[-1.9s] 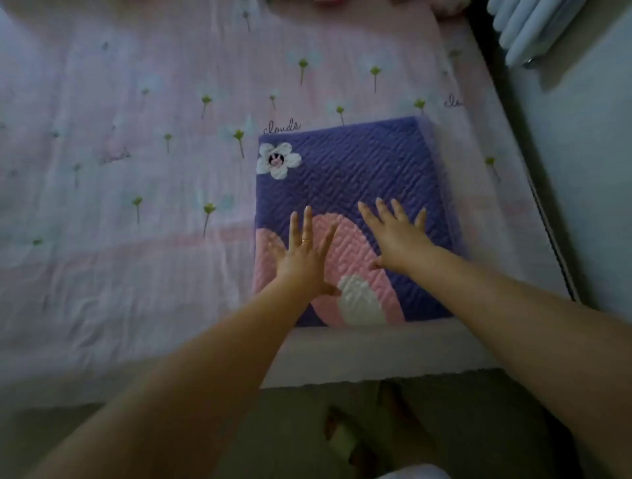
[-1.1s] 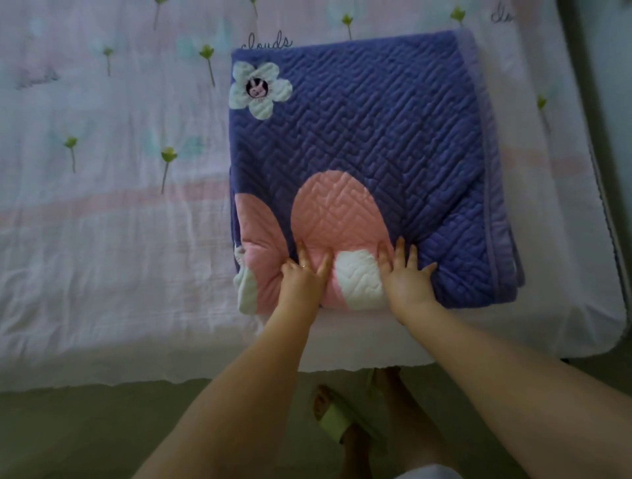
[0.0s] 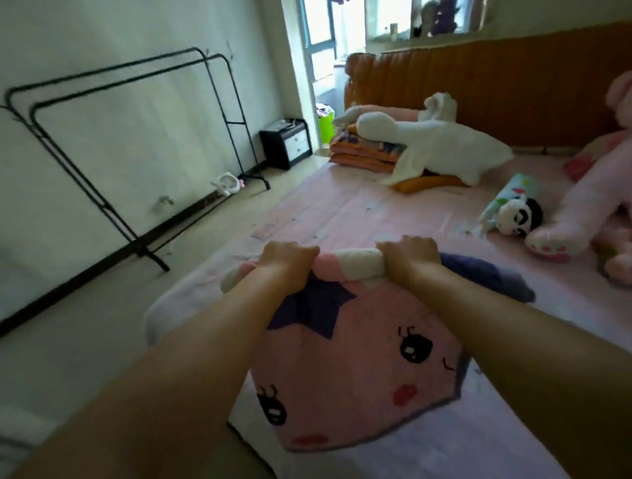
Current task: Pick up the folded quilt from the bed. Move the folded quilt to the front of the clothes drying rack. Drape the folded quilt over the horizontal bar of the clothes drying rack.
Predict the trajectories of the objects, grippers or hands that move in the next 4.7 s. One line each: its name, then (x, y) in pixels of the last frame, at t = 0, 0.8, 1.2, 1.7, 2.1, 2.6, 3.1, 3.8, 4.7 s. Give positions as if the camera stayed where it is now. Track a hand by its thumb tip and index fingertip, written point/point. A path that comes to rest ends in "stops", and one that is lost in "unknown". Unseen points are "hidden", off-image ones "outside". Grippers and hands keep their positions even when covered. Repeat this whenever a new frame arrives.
purple and pink cartoon quilt: (365, 341) (25, 275) outside outside (1, 171) (43, 148) (110, 129) (146, 92) (147, 81)
left hand: (307, 269)/(312, 261) outside outside outside outside outside (68, 90)/(72, 86) (103, 60)/(106, 59) (120, 57)/(115, 52)
right hand: (383, 259)/(380, 252) (23, 194)/(25, 195) outside outside outside (28, 101)/(31, 100) (99, 85)/(101, 84) (128, 49)/(128, 48) (130, 45)/(129, 46)

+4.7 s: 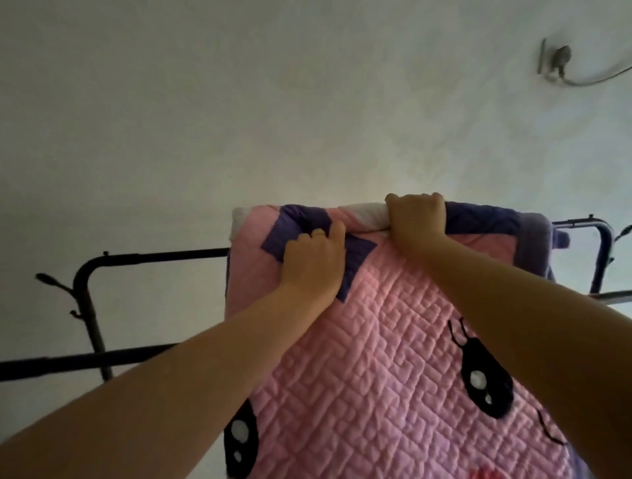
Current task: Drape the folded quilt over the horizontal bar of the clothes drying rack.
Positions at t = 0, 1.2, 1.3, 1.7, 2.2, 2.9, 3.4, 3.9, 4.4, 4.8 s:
purple and pink cartoon quilt: (390, 341) (406, 421) (401, 420) (425, 413) (427, 426) (418, 395) (433, 430) (431, 430) (431, 444) (439, 457)
left hand: (339, 249)/(332, 229) (367, 325)/(339, 303) (355, 332)/(331, 301) (294, 411)/(234, 383) outside/(310, 451) outside/(403, 431) (400, 389)/(396, 359) (422, 400)/(416, 336) (437, 373)/(427, 340) (429, 350)/(410, 310)
right hand: (400, 209)/(397, 208) (396, 355)/(383, 305) (390, 355)/(377, 308) (394, 349)/(387, 304) (385, 352)/(383, 307) (399, 348)/(391, 297) (426, 401)/(429, 325) (457, 409)/(443, 389) (469, 451)/(478, 365) (578, 423)/(591, 450)

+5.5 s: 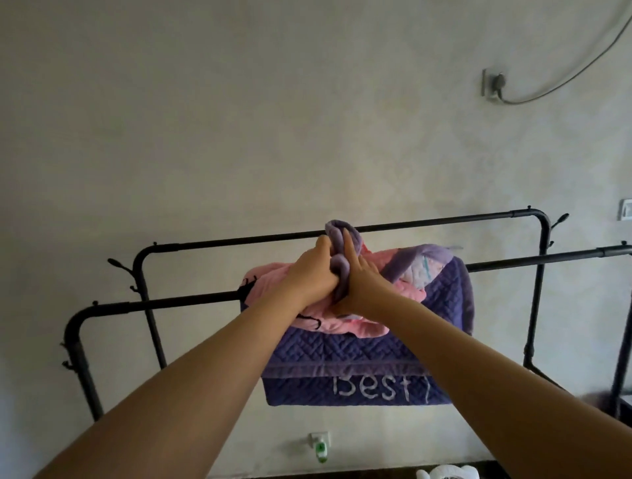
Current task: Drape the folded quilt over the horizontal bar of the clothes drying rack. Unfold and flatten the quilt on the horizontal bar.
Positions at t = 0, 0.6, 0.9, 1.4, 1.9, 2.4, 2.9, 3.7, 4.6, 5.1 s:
purple and pink cartoon quilt: (357, 331) (350, 318) (351, 299) (355, 308) (357, 321) (360, 342) (363, 360) (370, 372) (391, 326) (384, 352)
left hand: (338, 263)/(330, 248) (320, 241)/(312, 237) (308, 282)/(298, 273) (307, 302)/(289, 265) (290, 288)/(292, 273) (298, 317)/(299, 316) (307, 366)/(302, 360) (395, 331)/(392, 291) (426, 273)/(426, 267) (363, 277)/(363, 278)
right hand: (328, 314)/(327, 241) (319, 249)/(320, 229) (330, 194)/(332, 177) (339, 232)/(329, 204) (351, 283)/(348, 266) (357, 300)/(357, 293) (374, 345)/(374, 338) (419, 313)/(408, 278) (442, 265)/(439, 266) (440, 269)/(437, 265)

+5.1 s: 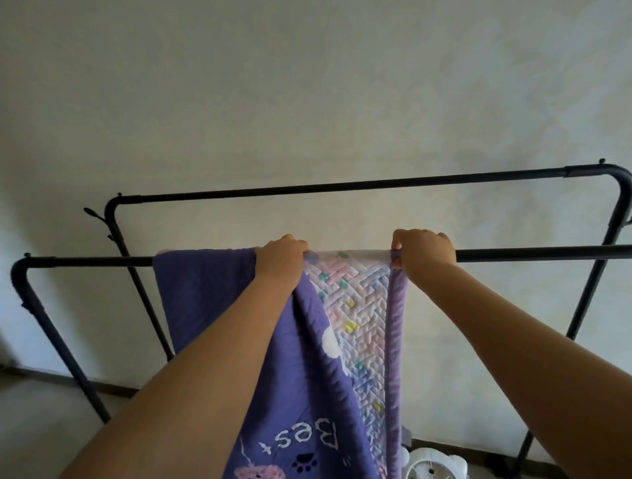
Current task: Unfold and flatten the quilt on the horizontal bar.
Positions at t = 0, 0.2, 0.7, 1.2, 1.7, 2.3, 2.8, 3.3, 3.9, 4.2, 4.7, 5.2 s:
purple and pink cartoon quilt: (296, 351) (287, 350) (265, 346) (255, 342) (235, 341) (198, 346) (184, 337) (145, 336) (98, 340) (103, 340) (134, 334) (181, 342)
left hand: (295, 254)/(301, 254) (302, 254)/(303, 249) (293, 264)/(292, 250) (202, 259)/(211, 248) (193, 270)/(199, 249) (168, 269)/(177, 243) (93, 252)/(104, 236) (89, 261)/(103, 240) (33, 252)/(46, 246) (55, 263)/(71, 242) (128, 266)/(137, 252) (129, 262)/(149, 250)
right hand: (401, 254)/(400, 247) (342, 260)/(335, 247) (304, 251)/(304, 238) (299, 252)/(298, 250) (238, 262)/(235, 247) (211, 260)/(208, 252) (223, 260)/(220, 251) (125, 271)/(130, 249) (136, 266)/(144, 254) (134, 264)/(144, 251) (133, 255)/(137, 259) (204, 248)/(209, 252)

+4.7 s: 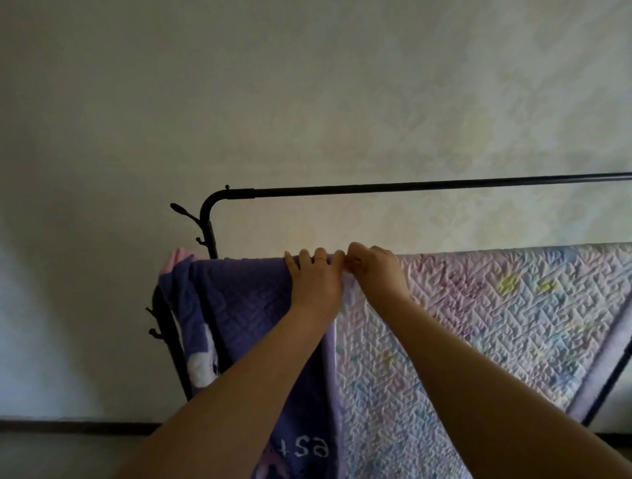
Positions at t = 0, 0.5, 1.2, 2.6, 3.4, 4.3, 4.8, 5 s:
purple and pink cartoon quilt: (380, 356) (454, 359) (483, 348) (403, 351) (359, 355) (365, 368) (415, 359) (423, 367)
left hand: (338, 273)/(338, 255) (342, 268)/(358, 252) (368, 260)/(371, 252) (263, 247)/(266, 241) (181, 255)/(187, 251) (252, 271)/(237, 254) (260, 264)/(236, 267) (277, 275)/(263, 259)
right hand: (349, 259)/(353, 264) (447, 247)/(447, 252) (380, 261)/(375, 259) (344, 249)/(337, 243) (351, 246)/(344, 249) (351, 256)/(344, 260) (479, 245)/(479, 245) (471, 245)/(459, 243)

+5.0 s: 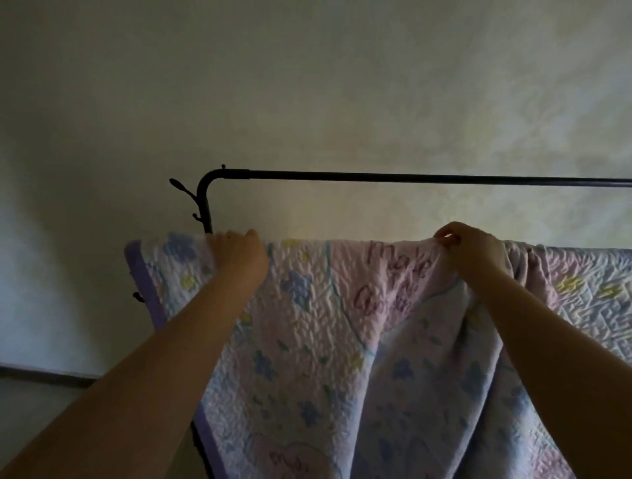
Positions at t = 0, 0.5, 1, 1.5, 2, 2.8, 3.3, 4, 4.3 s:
purple and pink cartoon quilt: (385, 351) (407, 347) (416, 347) (470, 359) (510, 362) (566, 361) outside outside outside
left hand: (256, 252)/(245, 236) (405, 271)/(394, 239) (428, 260)/(416, 248) (452, 259)/(444, 241) (503, 268)/(472, 241) (592, 256)/(552, 248) outside outside outside
right hand: (448, 238)/(438, 236) (443, 245)/(443, 247) (500, 246)/(487, 240) (579, 260)/(558, 244) (596, 257)/(581, 235) outside outside outside outside

